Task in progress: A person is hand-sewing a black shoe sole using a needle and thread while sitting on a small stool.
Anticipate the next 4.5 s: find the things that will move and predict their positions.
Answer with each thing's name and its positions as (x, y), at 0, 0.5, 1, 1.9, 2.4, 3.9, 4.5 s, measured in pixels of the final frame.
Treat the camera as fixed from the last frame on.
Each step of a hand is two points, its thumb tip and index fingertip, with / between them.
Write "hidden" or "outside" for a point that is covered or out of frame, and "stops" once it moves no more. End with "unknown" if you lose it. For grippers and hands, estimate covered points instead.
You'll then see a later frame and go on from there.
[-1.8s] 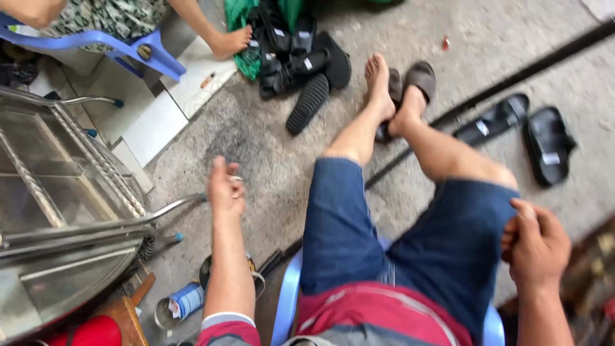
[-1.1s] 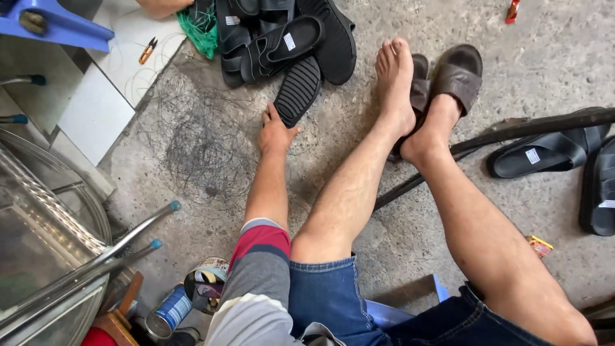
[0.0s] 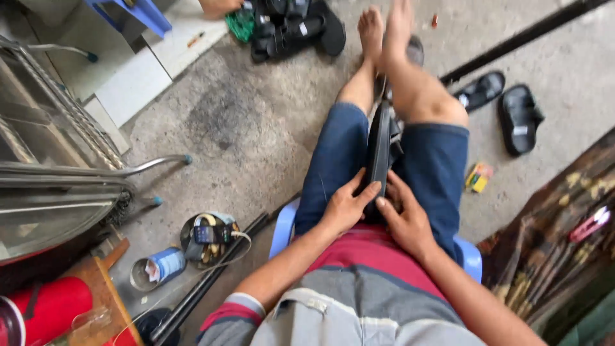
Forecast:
black sandal: (382, 154) (391, 153) (394, 144) (393, 140) (393, 141) (391, 103) (391, 103)
sewing awl (hooked needle with handle): hidden hidden (427, 195) (400, 196) (401, 199) hidden (401, 178)
left hand: (381, 184)/(368, 171) (390, 192)/(375, 171) (379, 204)/(373, 180) (388, 205)/(388, 168) (389, 206)/(390, 170) (351, 169)/(360, 147) (368, 184)/(371, 172)
right hand: (376, 201)/(385, 171) (392, 193)/(398, 168) (413, 196)/(416, 168) (409, 203)/(397, 195) (415, 207)/(399, 197) (367, 190)/(369, 134) (401, 162)/(396, 160)

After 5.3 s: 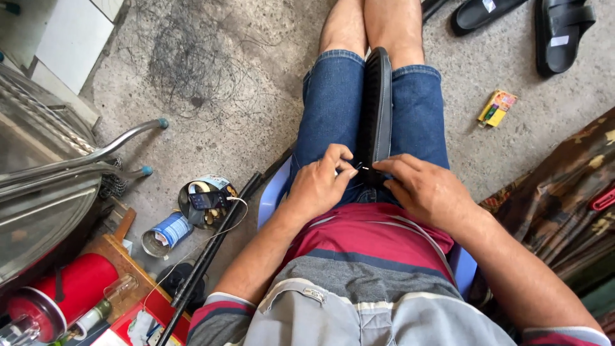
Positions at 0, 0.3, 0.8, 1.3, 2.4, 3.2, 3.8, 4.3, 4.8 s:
black sandal: (376, 115) (376, 116) (374, 118) (374, 118) (378, 123) (387, 121) stops
sewing awl (hooked needle with handle): (377, 172) (380, 172) (402, 166) (423, 160) outside outside outside outside (384, 128)
thin sewing thread: (359, 166) (352, 166) (342, 167) (319, 179) (400, 121) (381, 41) (387, 37) (401, 117) hidden
left hand: (351, 172)/(347, 157) (357, 182)/(368, 157) (317, 167)/(326, 142) outside (357, 180)/(358, 158) (337, 199)/(339, 198) (327, 175)/(327, 150) (231, 114)/(270, 51) (337, 147)/(347, 74)
right hand: (386, 183)/(376, 167) (399, 187)/(382, 167) (484, 168)/(490, 130) (412, 170)/(407, 163) (463, 3)/outside (385, 8)/(383, 5) outside (479, 7)/outside (353, 133)/(363, 114)

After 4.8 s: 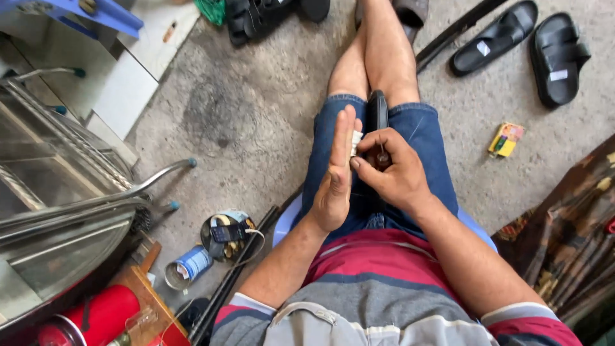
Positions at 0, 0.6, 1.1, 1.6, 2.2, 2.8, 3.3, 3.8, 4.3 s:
black sandal: (378, 135) (378, 147) (378, 145) (377, 145) (379, 144) (381, 139) (377, 141) stops
sewing awl (hooked needle with handle): (381, 157) (407, 173) (392, 196) (387, 196) (390, 194) (393, 191) (392, 192) (389, 196) (387, 196)
left hand: (333, 170)/(341, 112) (378, 222)/(371, 164) (374, 212)/(371, 170) (375, 211)/(373, 170) (383, 208)/(380, 167) (386, 208)/(381, 168) (367, 204)/(360, 179) (363, 203)/(370, 198) (365, 204)/(369, 185)
right hand: (354, 162)/(361, 145) (401, 181)/(393, 169) (413, 206)/(389, 193) (409, 200)/(384, 190) (412, 203)/(392, 195) (401, 193)/(392, 184) (397, 198)/(390, 186) (395, 199)/(380, 182) (399, 201)/(384, 183)

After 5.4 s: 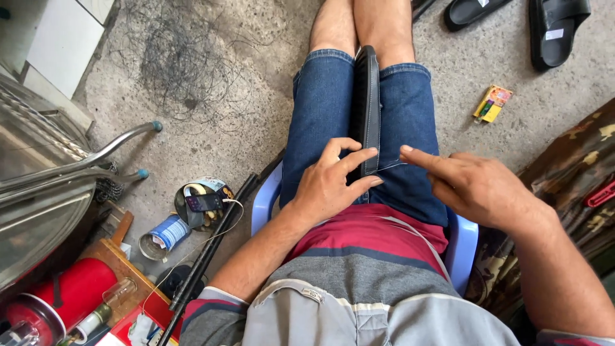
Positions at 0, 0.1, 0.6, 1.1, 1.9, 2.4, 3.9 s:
sewing awl (hooked needle with handle): (409, 163) (409, 166) (403, 158) (391, 169) (401, 164) hidden (392, 144)
thin sewing thread: (386, 167) (392, 168) (375, 165) (374, 172) (377, 172) (391, 164) (352, 180)
left hand: (377, 182)/(373, 151) (381, 175)/(380, 163) (371, 167)/(374, 158) (365, 180)/(368, 174) (365, 185)/(370, 184) (365, 190)/(365, 185) (338, 205)/(344, 206)
right hand: (437, 184)/(406, 152) (431, 190)/(406, 153) (377, 168)/(375, 141) (386, 174)/(377, 157) (381, 181)/(383, 163) (499, 127)/(499, 100) (374, 152)/(376, 142)

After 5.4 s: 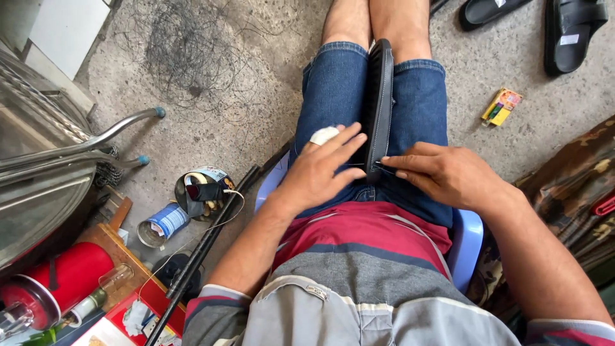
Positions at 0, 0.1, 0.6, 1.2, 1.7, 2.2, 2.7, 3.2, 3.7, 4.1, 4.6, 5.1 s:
sewing awl (hooked needle with handle): (386, 164) (386, 161) (383, 161) (384, 163) (386, 161) (382, 161) (374, 160) (384, 163) (436, 145) (433, 159) (397, 158) (505, 128)
thin sewing thread: (386, 171) (386, 171) (386, 171) (386, 171) (373, 173) (361, 175) (348, 177) (364, 161) (404, 172) (408, 167) (374, 167) (358, 170)
left hand: (360, 171)/(361, 135) (368, 177)/(370, 134) (369, 174)/(369, 132) (371, 174)/(371, 133) (374, 174)/(377, 136) (377, 176)/(377, 134) (328, 189)/(330, 190) (359, 166)/(358, 146) (360, 165)/(385, 142) (392, 170)/(395, 158) (372, 182)/(377, 177) (372, 186)/(377, 183)
right hand: (402, 174)/(383, 159) (398, 167)/(383, 158) (401, 167)/(383, 160) (404, 173)/(384, 162) (393, 166)/(386, 160) (387, 165)/(382, 160) (391, 168)/(376, 149) (392, 167)/(381, 150) (450, 173)/(428, 129) (440, 178)/(427, 128) (395, 168)/(398, 146) (501, 127)/(509, 125)

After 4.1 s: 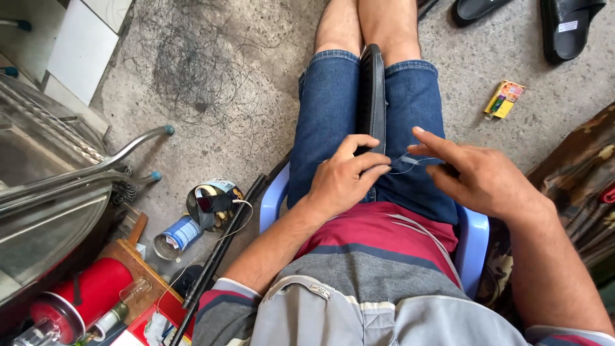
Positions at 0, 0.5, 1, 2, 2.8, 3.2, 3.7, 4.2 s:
sewing awl (hooked needle with handle): (425, 159) (391, 159) (494, 123) (412, 144) (448, 136) (377, 160) stops
thin sewing thread: (402, 167) (369, 170) (354, 174) (357, 169) (377, 160) (354, 164) stops
left hand: (386, 172)/(388, 160) (368, 184)/(372, 180) (369, 189)/(374, 185) (359, 180)/(352, 144) (250, 142)/(254, 156) (366, 181)/(362, 134) stops
right hand: (433, 176)/(416, 129) (390, 169)/(391, 147) (490, 122)/(498, 120) (389, 148)/(388, 138) (452, 161)/(437, 136) (395, 168)/(374, 157) stops

